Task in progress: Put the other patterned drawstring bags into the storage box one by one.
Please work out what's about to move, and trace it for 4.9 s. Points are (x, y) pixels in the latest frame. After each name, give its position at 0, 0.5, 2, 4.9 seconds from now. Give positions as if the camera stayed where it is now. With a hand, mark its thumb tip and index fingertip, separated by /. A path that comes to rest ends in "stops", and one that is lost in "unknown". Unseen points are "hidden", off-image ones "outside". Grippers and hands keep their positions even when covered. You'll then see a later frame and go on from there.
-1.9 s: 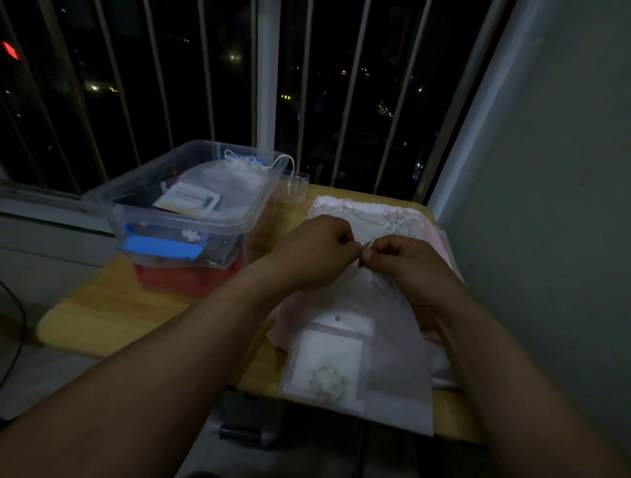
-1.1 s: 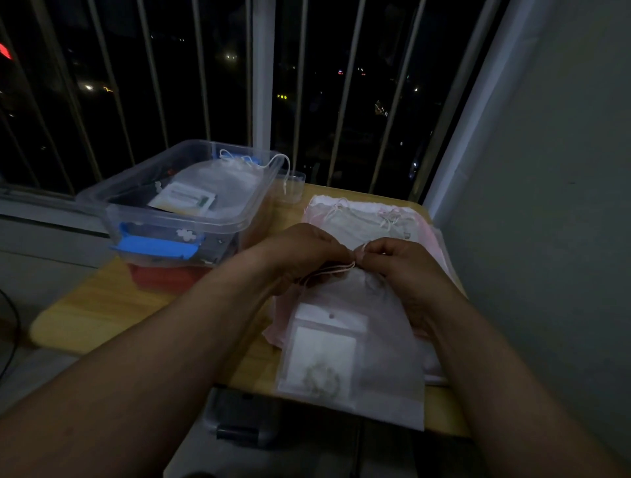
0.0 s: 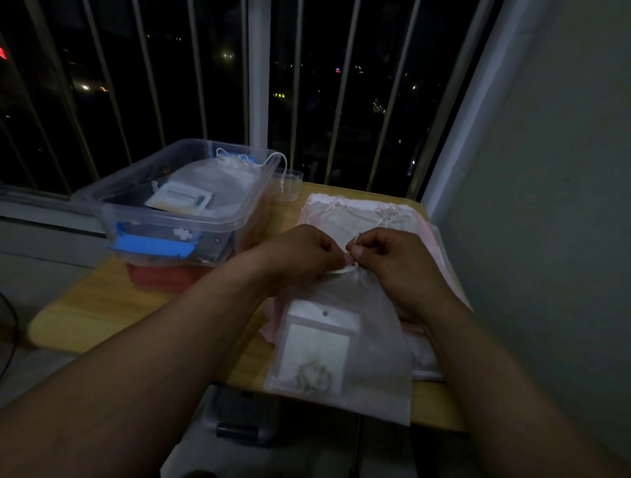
translucent drawstring bag with carded bracelet: (341, 345) (342, 345) (355, 316) (217, 183)
left hand: (351, 258)/(346, 269) (345, 257)/(342, 268) (330, 231)/(324, 247) (327, 271)/(330, 268)
right hand: (356, 247)/(349, 249) (354, 245)/(347, 245) (360, 254)/(354, 271) (253, 142)/(255, 145)

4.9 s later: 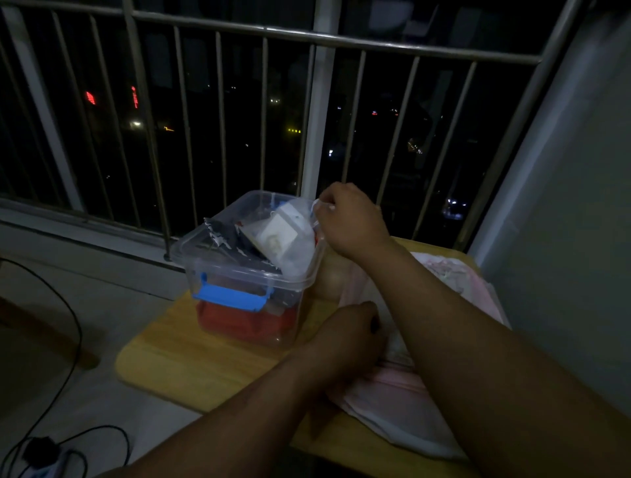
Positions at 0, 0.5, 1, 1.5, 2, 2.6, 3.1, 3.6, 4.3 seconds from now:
translucent drawstring bag with green-and-white sachet: (436, 320) (436, 320) (447, 330) (465, 335) (478, 353) (458, 404) (465, 401) (475, 419) (502, 447)
left hand: (384, 330)/(386, 326) (375, 313)/(367, 301) (376, 303)/(362, 274) (385, 319)/(391, 315) (387, 312)/(401, 296) (388, 299)/(401, 307) (370, 280)/(397, 292) (354, 268)/(366, 285) (423, 305)/(420, 324)
right hand: (320, 202)/(320, 203) (444, 286)/(430, 284) (444, 325)/(446, 311) (456, 300)/(449, 310) (454, 301)/(447, 299) (444, 310)/(426, 307) (455, 302)/(456, 309) (478, 308)/(500, 321) (441, 288)/(431, 291)

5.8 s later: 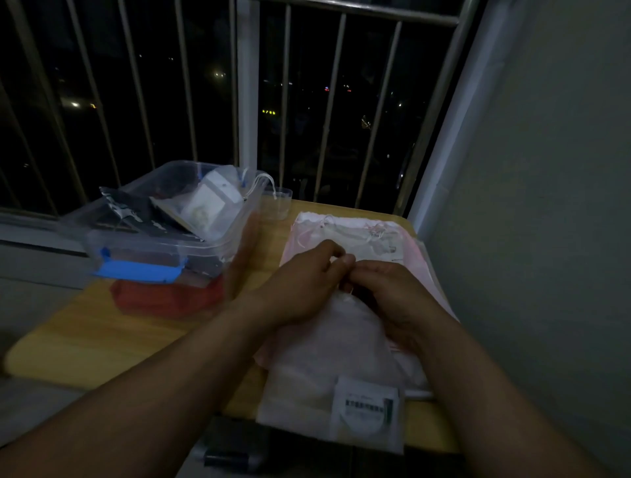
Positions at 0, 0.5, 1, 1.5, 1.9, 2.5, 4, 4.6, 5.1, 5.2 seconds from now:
translucent drawstring bag with green-and-white sachet: (333, 370) (335, 359) (336, 361) (350, 367) (343, 364) (339, 333) (199, 248) (203, 241) (178, 221) (178, 221)
left hand: (351, 253)/(349, 255) (341, 263)/(338, 280) (348, 282)/(336, 282) (346, 283)/(333, 292) (341, 274)/(338, 280) (328, 248)/(320, 264) (218, 235)/(223, 207) (214, 197)/(211, 208) (327, 236)/(333, 237) (318, 261)/(314, 253)
right hand: (343, 275)/(336, 285) (347, 274)/(345, 277) (348, 277)/(344, 277) (347, 271)/(341, 274) (339, 269)/(332, 270) (363, 254)/(355, 259) (332, 252)/(325, 256) (330, 253)/(322, 268) (353, 251)/(341, 258) (368, 255)/(355, 255)

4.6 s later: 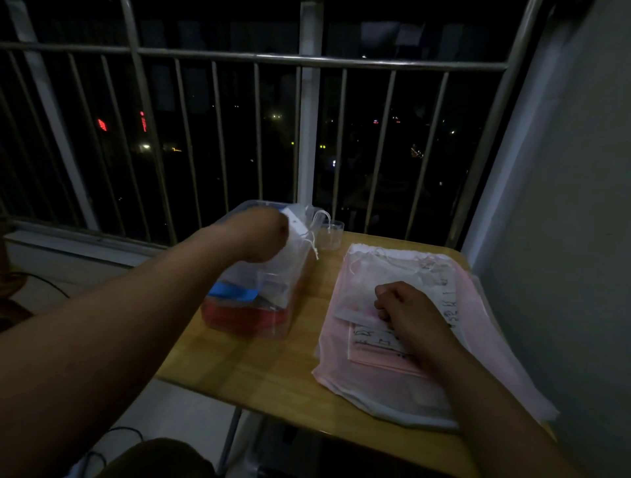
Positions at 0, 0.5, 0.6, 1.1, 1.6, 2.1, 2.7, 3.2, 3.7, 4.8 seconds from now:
translucent drawstring bag with green-and-white sachet: (271, 268) (253, 251) stops
translucent drawstring bag with small pink item: (373, 290) (373, 290) (373, 290) (373, 290) (386, 294) (392, 303) (393, 351) (410, 369) (419, 337) (408, 334)
left hand: (282, 232)/(279, 241) (379, 267)/(384, 268) (369, 290)/(366, 282) (358, 303)/(343, 284) (360, 305)/(348, 288) (365, 279)/(350, 273) (370, 302)/(380, 287) (377, 286)/(387, 294) (384, 282)/(398, 272) (353, 263)/(376, 269)
right hand: (381, 283)/(373, 296) (403, 282)/(392, 288) (417, 286)/(405, 286) (415, 293)/(429, 279) (404, 282)/(405, 292) (422, 286)/(416, 277) (455, 296)/(434, 298) (425, 316)/(410, 315) (422, 287)/(412, 289) (423, 289)/(403, 290)

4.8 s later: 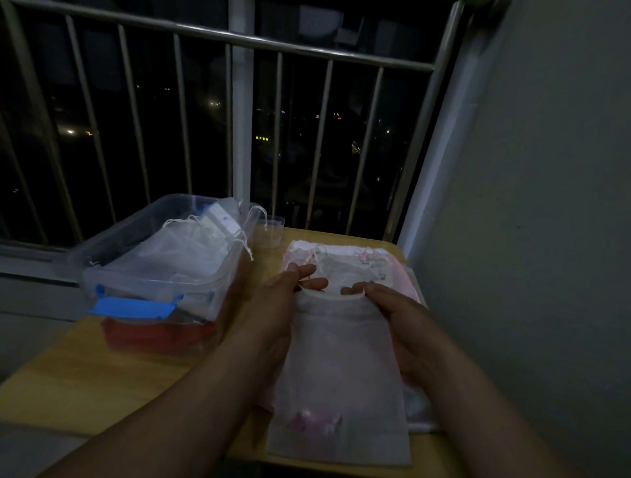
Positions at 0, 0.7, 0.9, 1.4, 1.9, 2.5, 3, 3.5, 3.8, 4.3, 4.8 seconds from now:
translucent drawstring bag with small pink item: (340, 376) (339, 394) (339, 399) (343, 398) (342, 400) (332, 429) (329, 417) (342, 409) stops
left hand: (291, 263)/(316, 268) (290, 266)/(306, 276) (332, 270)/(346, 291) (345, 278)/(345, 297) (305, 263)/(313, 289) (331, 235)/(357, 251) (338, 294)/(346, 291) (339, 305)/(334, 306) (339, 306)/(328, 321) (341, 316)/(339, 324) (350, 318)/(344, 324)
right hand: (363, 287)/(344, 290) (384, 296)/(392, 302) (378, 282)/(375, 289) (348, 301)/(339, 308) (342, 301)/(330, 310) (318, 324)/(317, 344) (342, 314)/(332, 321) (342, 314)/(340, 314) (340, 312)/(341, 315) (346, 313)/(342, 312) (352, 307)/(347, 310)

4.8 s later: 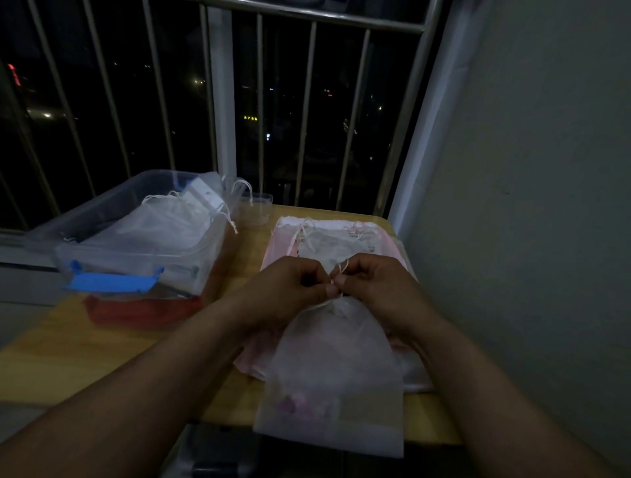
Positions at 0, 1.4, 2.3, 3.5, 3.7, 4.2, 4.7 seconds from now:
translucent drawstring bag with small pink item: (332, 377) (345, 373) (339, 355) (322, 304) (315, 295) (255, 151) (164, 212)
left hand: (337, 287)/(331, 293) (333, 279)/(330, 290) (306, 261)/(303, 267) (287, 232)/(298, 246) (286, 248)/(288, 273) (264, 277)/(274, 274) (268, 282)/(278, 287)
right hand: (339, 277)/(334, 279) (336, 271)/(330, 274) (333, 269)/(333, 277) (343, 276)/(338, 293) (341, 273)/(328, 281) (290, 151)/(280, 150) (225, 181)/(218, 192)

